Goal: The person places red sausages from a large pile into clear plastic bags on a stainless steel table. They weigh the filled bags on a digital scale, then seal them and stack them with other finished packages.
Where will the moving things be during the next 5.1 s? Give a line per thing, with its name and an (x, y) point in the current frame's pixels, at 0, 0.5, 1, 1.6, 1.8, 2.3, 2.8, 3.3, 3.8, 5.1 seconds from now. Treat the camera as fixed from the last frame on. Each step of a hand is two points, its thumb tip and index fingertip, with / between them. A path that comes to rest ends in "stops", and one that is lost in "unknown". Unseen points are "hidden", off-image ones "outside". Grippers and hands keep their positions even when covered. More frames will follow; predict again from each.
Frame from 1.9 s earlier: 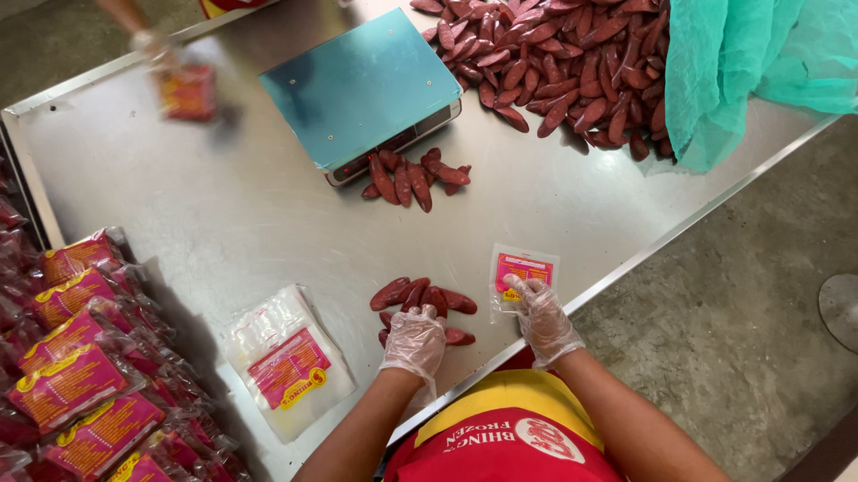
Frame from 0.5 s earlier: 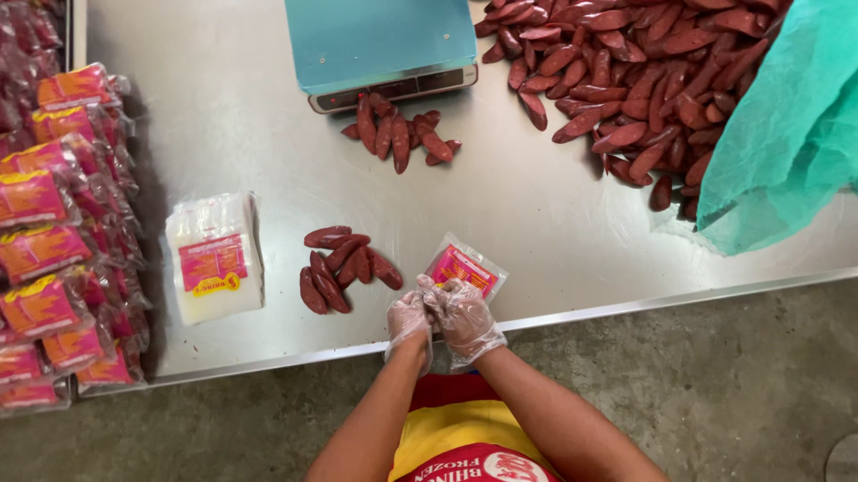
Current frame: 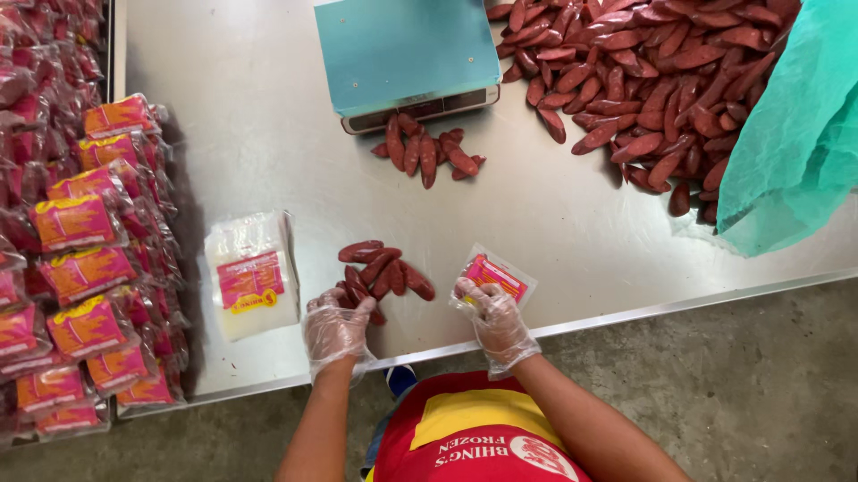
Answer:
clear plastic bag with pink label: (492, 284) (481, 283) (481, 284) (485, 280) (482, 285) (473, 283) (481, 280) (481, 285) (472, 289) (499, 271)
red sausage slice: (367, 308) (375, 317) (449, 320) hidden hidden hidden hidden hidden hidden hidden
red sausage slice: (343, 293) (343, 293) (343, 293) (343, 293) (342, 305) (447, 332) hidden hidden hidden hidden
left hand: (377, 303)/(346, 292) (385, 322)/(373, 310) (447, 328)/(439, 320) (392, 315)/(384, 309) (352, 321)/(330, 308) (444, 342)/(445, 338) (472, 316)/(474, 316) (438, 315)/(447, 311) (400, 279)/(410, 267) (472, 309)/(479, 301)
right hand: (464, 306)/(459, 282) (470, 302)/(475, 275) (477, 305)/(471, 273) (481, 306)/(467, 283) (482, 307)/(475, 277) (471, 304)/(472, 274) (476, 325)/(461, 297) (480, 335)/(471, 298) (493, 295)/(486, 294) (466, 305)/(449, 291)

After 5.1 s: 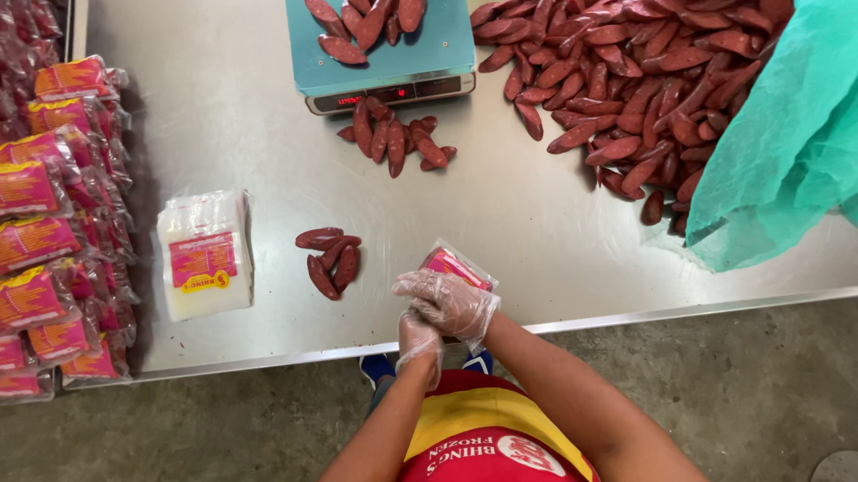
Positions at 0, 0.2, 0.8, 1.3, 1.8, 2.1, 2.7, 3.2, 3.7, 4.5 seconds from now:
clear plastic bag with pink label: (457, 272) (454, 272) (431, 299) (433, 282) (438, 276) (433, 281) (436, 286) stops
red sausage slice: (322, 277) (322, 277) (322, 277) (322, 277) (322, 277) (322, 277) (363, 335) hidden hidden hidden
red sausage slice: (346, 268) (346, 268) (346, 268) (346, 268) (346, 268) (346, 268) (346, 268) (346, 268) (350, 285) hidden
left hand: (431, 308)/(439, 300) (437, 304)/(440, 293) (339, 271)/(338, 247) (336, 318)/(334, 314) (421, 298)/(424, 285) (353, 298)/(363, 292) (355, 344)/(360, 340) (412, 292)/(423, 295) (354, 300)/(341, 285) (433, 316)/(436, 325)
right hand: (416, 306)/(399, 291) (409, 307)/(395, 293) (417, 269)/(411, 259) (427, 314)/(424, 291) (420, 314)/(418, 293) (423, 315)/(420, 292) (410, 312)/(408, 295) (410, 317)/(404, 296) (434, 315)/(424, 280) (424, 325)/(422, 304)

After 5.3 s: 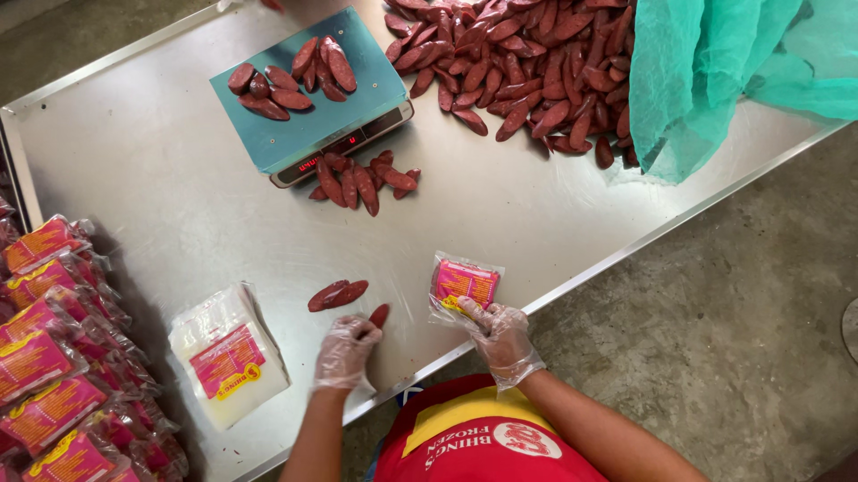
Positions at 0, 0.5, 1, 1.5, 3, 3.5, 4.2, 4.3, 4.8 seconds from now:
red sausage slice: (377, 319) (424, 348) hidden hidden hidden hidden hidden hidden hidden
left hand: (379, 335)/(377, 331) (421, 360)/(420, 354) (462, 320)/(472, 332) (474, 312)/(479, 321) (461, 306)/(463, 308) (475, 309)/(479, 302) (461, 302)/(465, 296) (468, 319)/(465, 310) (331, 309)/(335, 285)

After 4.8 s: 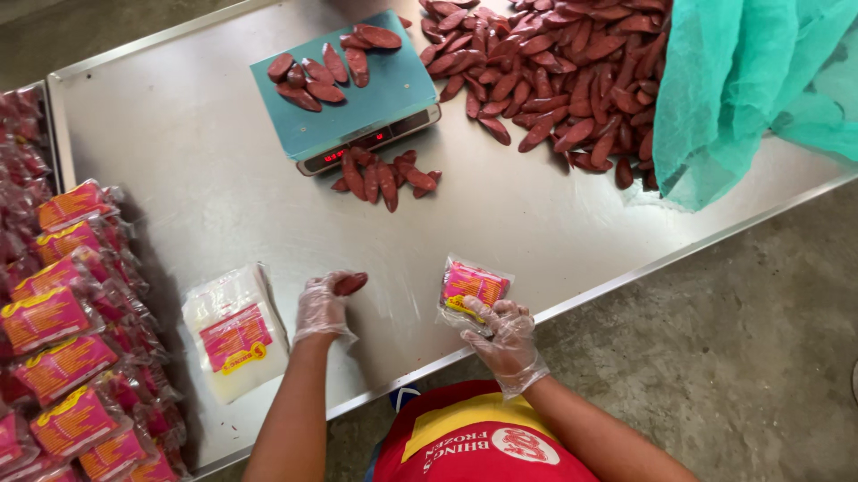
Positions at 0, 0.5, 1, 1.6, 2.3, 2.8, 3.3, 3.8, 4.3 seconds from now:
clear plastic bag with pink label: (473, 293) (481, 288) (480, 290) (461, 299) (459, 306) (462, 313) (470, 320) (481, 314) (488, 325)
red sausage slice: (349, 284) (442, 342) hidden hidden hidden hidden hidden hidden hidden
left hand: (341, 297)/(347, 274) (434, 356)/(436, 344) (456, 313)/(454, 305) (451, 335)/(447, 303) (431, 346)/(434, 298) (433, 318)/(440, 301) (480, 337)/(450, 294) (470, 298)/(466, 306) (458, 329)/(436, 270)
right hand: (466, 336)/(470, 303) (467, 324)/(458, 298) (464, 327)/(452, 309) (487, 329)/(468, 299) (491, 336)/(481, 323) (489, 307)/(480, 303) (479, 289)/(466, 302) (510, 281)/(479, 280) (500, 294)/(470, 298)

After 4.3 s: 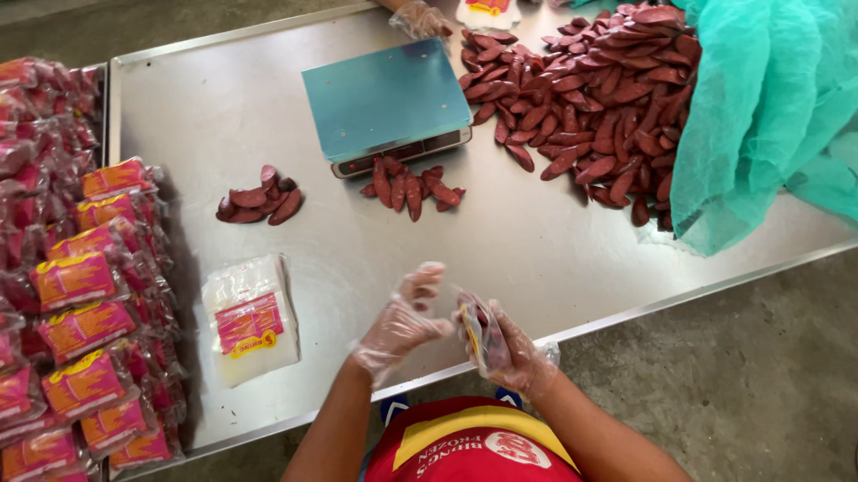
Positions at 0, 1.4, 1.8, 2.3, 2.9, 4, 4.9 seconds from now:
clear plastic bag with pink label: (480, 335) (425, 341) (423, 335) (445, 323) (373, 355) hidden (74, 271)
left hand: (451, 330)/(437, 271) (413, 332)/(415, 338) (407, 339)/(404, 316) (425, 323)/(427, 317) (372, 364)/(366, 336) (108, 210)/(114, 196) (270, 323)/(270, 329)
right hand: (496, 306)/(466, 306) (435, 327)/(437, 329) (433, 315)/(436, 309) (446, 335)/(436, 307) (419, 304)/(417, 309) (380, 312)/(384, 308) (375, 304)/(383, 302)

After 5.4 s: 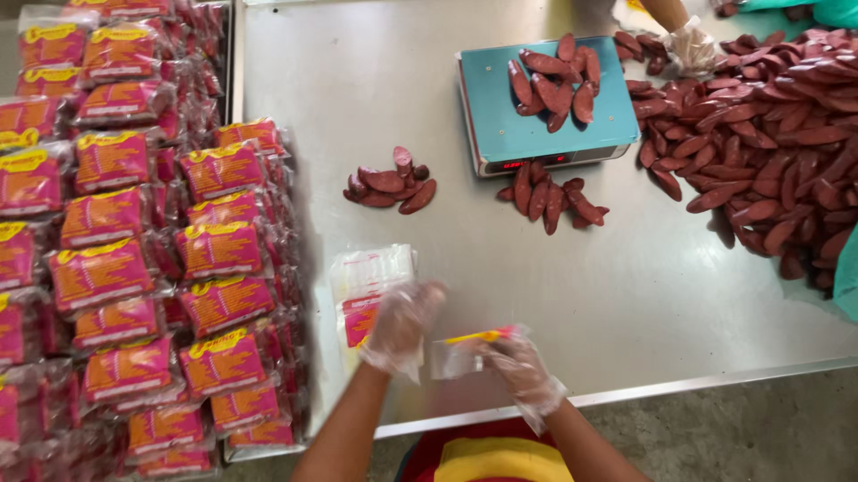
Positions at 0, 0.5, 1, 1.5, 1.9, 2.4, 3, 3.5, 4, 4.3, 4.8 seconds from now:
clear plastic bag with pink label: (472, 351) (620, 415) (579, 343) (594, 323) (594, 321) (563, 284) (639, 309) (586, 332) (593, 334) (598, 334) (599, 330)
bunch of red sausage slices: (390, 185) (408, 180) (475, 289) (476, 337) stops
left hand: (439, 294)/(441, 297) (426, 149)/(406, 148) (507, 292)/(492, 284) (579, 338)/(573, 306) (562, 317)/(570, 292) (528, 328)/(539, 301) (466, 336)/(454, 332) (475, 341)/(466, 332) (538, 398)/(532, 386) (539, 372)/(526, 368) (542, 348)/(544, 345)
right hand: (482, 346)/(476, 348) (621, 426)/(618, 417) (581, 352)/(579, 344) (573, 316)/(576, 325) (583, 322)/(578, 340) (600, 309)/(604, 305) (648, 323)/(641, 314) (568, 347)/(565, 336) (565, 356)/(568, 336) (578, 364)/(565, 337) (590, 359)/(577, 342)

